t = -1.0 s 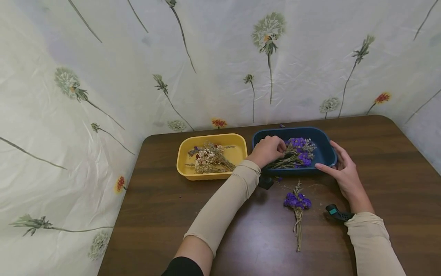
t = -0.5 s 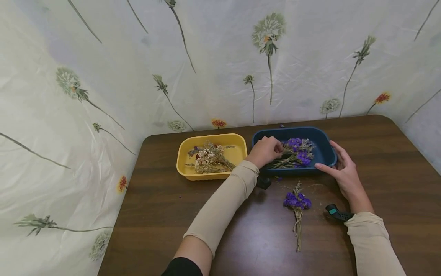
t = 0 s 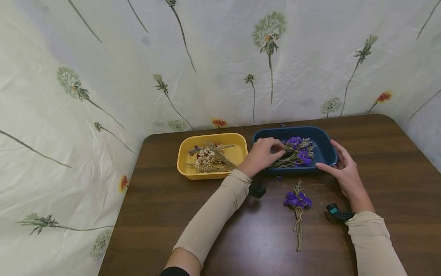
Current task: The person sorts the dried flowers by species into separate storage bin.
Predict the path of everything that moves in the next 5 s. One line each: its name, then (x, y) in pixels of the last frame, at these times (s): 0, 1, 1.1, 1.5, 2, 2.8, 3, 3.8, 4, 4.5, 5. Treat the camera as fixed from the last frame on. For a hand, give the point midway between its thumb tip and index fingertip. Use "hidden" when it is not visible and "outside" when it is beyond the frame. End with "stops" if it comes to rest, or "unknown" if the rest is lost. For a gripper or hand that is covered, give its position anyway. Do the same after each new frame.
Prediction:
purple dried flower bunch tied with twine: (298, 207) (298, 207) (298, 207) (298, 208) (295, 207) (295, 202) (293, 195) (281, 148) (284, 143) (287, 136) (284, 139)
left hand: (291, 151) (302, 212) (304, 216) (303, 218) (292, 211) (290, 204) (287, 198) (277, 154) (280, 150) (283, 142) (281, 147)

